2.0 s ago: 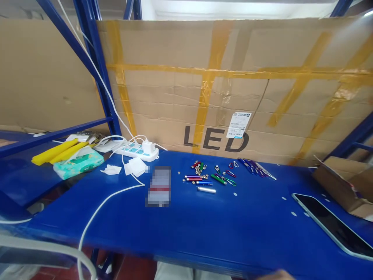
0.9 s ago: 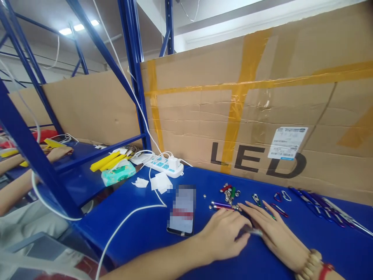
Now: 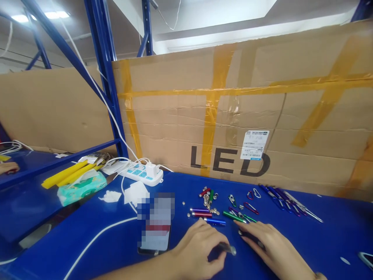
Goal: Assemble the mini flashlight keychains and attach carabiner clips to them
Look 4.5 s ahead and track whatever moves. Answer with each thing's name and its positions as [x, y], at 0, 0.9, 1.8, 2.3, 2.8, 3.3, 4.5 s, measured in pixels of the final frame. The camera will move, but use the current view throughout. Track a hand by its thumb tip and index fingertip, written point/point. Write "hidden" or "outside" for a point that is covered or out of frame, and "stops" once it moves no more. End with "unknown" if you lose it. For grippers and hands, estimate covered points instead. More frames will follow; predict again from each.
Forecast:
silver mini flashlight body: [226, 248] [220, 240] [224, 244] [227, 249] [224, 251] [232, 241] [227, 242]
left hand: [224, 251]/[228, 248] [220, 243]/[224, 241] [226, 247]/[229, 247] [228, 251]/[230, 252] [229, 259]/[227, 250] [188, 213]/[190, 213] [191, 217]/[192, 220]
right hand: [243, 233]/[232, 226] [239, 235]/[241, 241] [240, 251]/[229, 243] [236, 253]/[231, 251] [234, 253]/[230, 252] [243, 245]/[241, 244] [240, 246]/[237, 246]

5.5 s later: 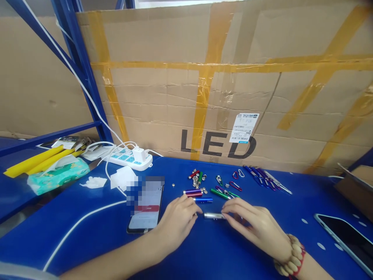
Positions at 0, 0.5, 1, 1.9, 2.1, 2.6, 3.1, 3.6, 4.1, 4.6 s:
silver mini flashlight body: [214, 215] [214, 208] [219, 207] [185, 189] [192, 191] [202, 214] [194, 195] [196, 197] [201, 205] [204, 205]
silver button cell battery: hidden hidden hidden [193, 212] [193, 212] [198, 214] [203, 217] [209, 209] [217, 199] [212, 204]
left hand: [195, 213]/[202, 214] [195, 211]/[202, 213] [205, 219]/[209, 208] [191, 191]/[192, 185] [192, 197]/[191, 184] [201, 218]/[202, 216] [196, 200]/[195, 188] [199, 198]/[202, 201] [207, 207]/[206, 204] [206, 208]/[211, 211]
right hand: [228, 214]/[222, 214] [225, 216]/[220, 210] [227, 211]/[224, 206] [203, 205]/[196, 200] [202, 220]/[194, 211] [205, 222]/[202, 223] [205, 217]/[200, 214] [205, 215]/[207, 217] [219, 202]/[216, 202] [217, 212]/[212, 208]

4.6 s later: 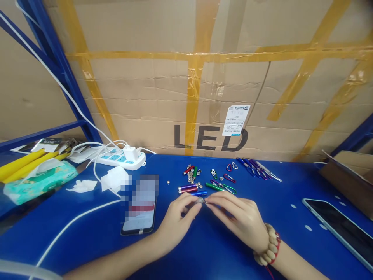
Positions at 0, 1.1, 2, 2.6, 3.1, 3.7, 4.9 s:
silver mini flashlight body: [199, 201] [192, 198] [198, 211] [198, 209] [194, 197] [206, 221] [195, 202]
left hand: [201, 203]/[206, 206] [196, 201]/[201, 198] [205, 215]/[206, 212] [204, 210]/[207, 207] [198, 201]/[202, 203] [207, 225]/[212, 223] [197, 203]/[204, 201]
right hand: [211, 206]/[207, 203] [205, 223]/[198, 226] [203, 208]/[203, 207] [208, 212]/[203, 209] [217, 191]/[212, 187] [209, 193]/[201, 190] [211, 202]/[205, 197]

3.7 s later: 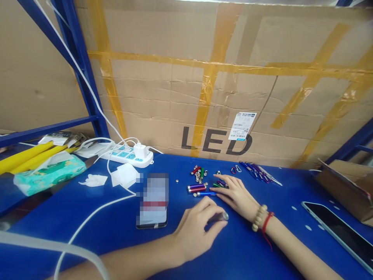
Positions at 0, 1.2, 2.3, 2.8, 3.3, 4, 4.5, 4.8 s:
silver mini flashlight body: [220, 217] [207, 199] [210, 197] [214, 205] [216, 213] [213, 207] [212, 206] [208, 204]
left hand: [222, 220]/[226, 219] [210, 200]/[216, 199] [211, 199]/[216, 199] [217, 206]/[224, 207] [217, 213]/[223, 218] [218, 209]/[221, 210] [216, 208]/[219, 209] [215, 203]/[216, 205]
right hand: [218, 193]/[210, 190] [224, 200]/[218, 194] [230, 183]/[228, 179] [225, 205]/[223, 204] [223, 211]/[226, 224] [223, 205]/[226, 218] [226, 201]/[233, 213] [234, 182]/[242, 193]

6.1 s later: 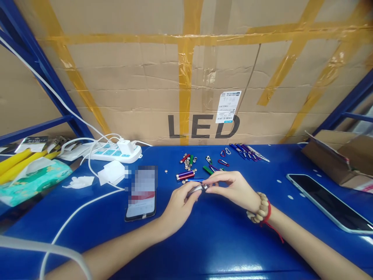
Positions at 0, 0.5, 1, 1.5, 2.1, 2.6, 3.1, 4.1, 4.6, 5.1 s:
silver mini flashlight body: [196, 189] [199, 191] [200, 190] [202, 192] [200, 194] [195, 187] [196, 187] [196, 199] [197, 197] [196, 194]
left hand: [200, 190]/[206, 191] [203, 191]/[209, 194] [202, 191]/[208, 195] [203, 193]/[209, 193] [200, 195]/[207, 194] [199, 187]/[201, 190] [197, 186]/[200, 194] [205, 197]/[201, 205] [205, 196]/[204, 204] [206, 193]/[204, 201]
right hand: [206, 190]/[202, 185] [208, 189]/[203, 185] [210, 190]/[206, 189] [212, 191]/[209, 194] [204, 194]/[205, 195] [208, 183]/[205, 178] [227, 164]/[222, 163] [228, 159]/[225, 153] [228, 156]/[228, 150] [227, 157]/[229, 158]

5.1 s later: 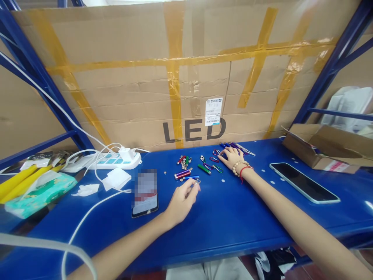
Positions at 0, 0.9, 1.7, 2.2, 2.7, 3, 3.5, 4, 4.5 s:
silver mini flashlight body: [192, 186] [182, 179] [181, 179] [184, 183] [182, 180] [181, 180] [183, 183] [182, 183] [190, 184]
silver carabiner clip: hidden [202, 163] [196, 180] [196, 183] [198, 180] [195, 184] [195, 184] [193, 179] [195, 175]
silver end cap with key ring: [198, 181] [180, 172] [179, 171] [183, 175] [180, 173] [181, 175] [185, 179] [182, 178] hidden
left hand: [199, 183]/[199, 192] [193, 174]/[188, 182] [193, 177]/[186, 182] [195, 180]/[189, 184] [194, 177]/[187, 183] [190, 177]/[185, 183] [190, 179]/[186, 186] [189, 179]/[185, 185] [195, 182]/[196, 187]
right hand: [219, 155]/[221, 156] [208, 164]/[208, 167] [200, 185]/[197, 180] [197, 186]/[194, 184] [197, 184]/[194, 179] [196, 186]/[190, 181] [194, 186]/[193, 186] [194, 181]/[196, 186] [198, 176]/[196, 178]

